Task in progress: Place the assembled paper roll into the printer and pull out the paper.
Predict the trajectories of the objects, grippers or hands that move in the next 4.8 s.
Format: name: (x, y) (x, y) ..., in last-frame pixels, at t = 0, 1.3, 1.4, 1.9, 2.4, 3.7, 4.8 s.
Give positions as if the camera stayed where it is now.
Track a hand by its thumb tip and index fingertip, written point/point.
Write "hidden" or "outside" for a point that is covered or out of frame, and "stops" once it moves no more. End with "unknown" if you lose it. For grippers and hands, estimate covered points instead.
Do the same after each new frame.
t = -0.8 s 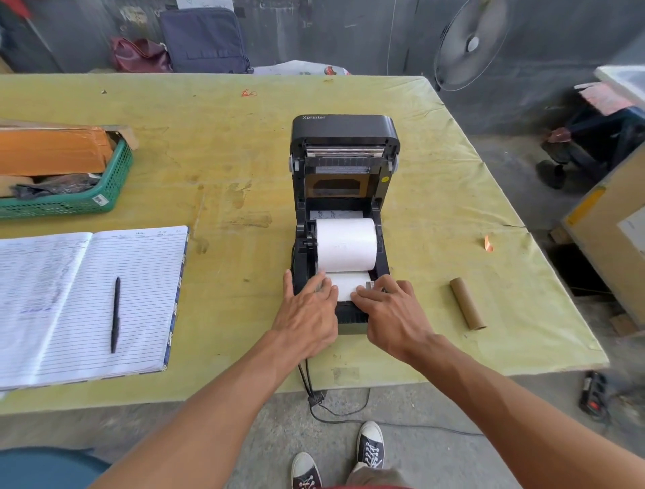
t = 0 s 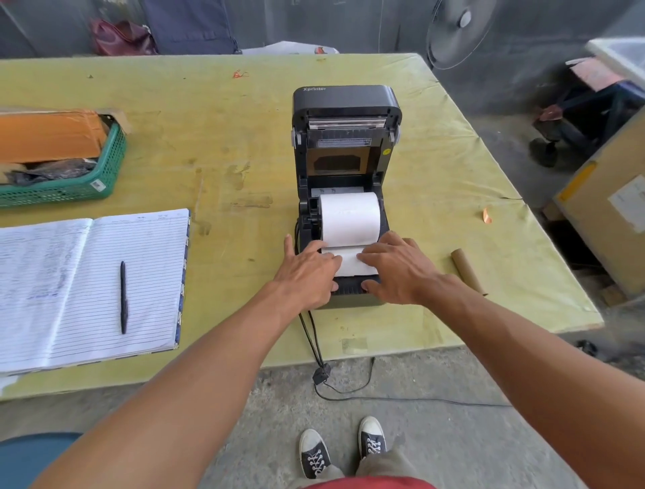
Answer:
left hand: (334, 283)/(331, 269) (321, 277)/(329, 286) (319, 281)/(327, 289) (333, 300)/(338, 274) (328, 305)/(342, 278) (343, 309)/(345, 287) (324, 315)/(339, 296)
right hand: (362, 282)/(364, 263) (366, 286)/(369, 286) (382, 290)/(384, 295) (385, 294)/(387, 301) (381, 296)/(370, 286) (381, 327)/(366, 303) (367, 293)/(361, 276)

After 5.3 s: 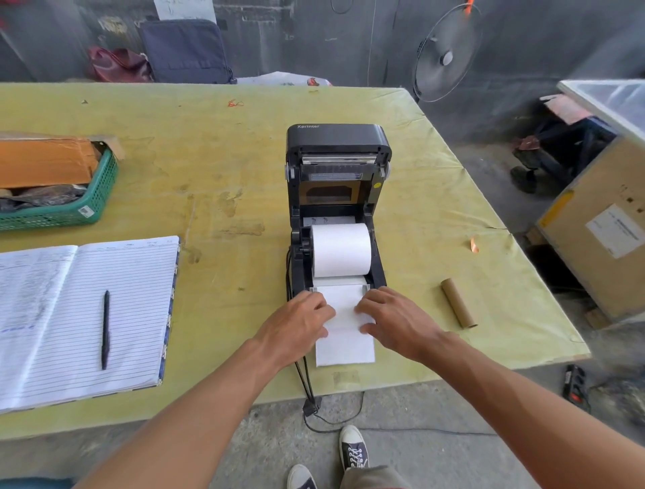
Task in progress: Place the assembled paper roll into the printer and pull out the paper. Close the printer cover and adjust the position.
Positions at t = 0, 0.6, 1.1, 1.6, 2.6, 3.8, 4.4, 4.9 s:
black label printer with hinged cover: (336, 222) (336, 222) (336, 223) (341, 233) (341, 270) stops
left hand: (324, 327)/(328, 314) (323, 240)/(327, 240) (296, 126)/(298, 166) (313, 170)/(306, 205) (298, 297)/(299, 323) (300, 296)/(295, 314) stops
right hand: (359, 323)/(356, 306) (369, 240)/(371, 248) (384, 132)/(380, 155) (397, 171)/(392, 186) (396, 293)/(389, 314) (385, 291)/(386, 309) (386, 290)/(389, 311) (386, 291)/(391, 311)

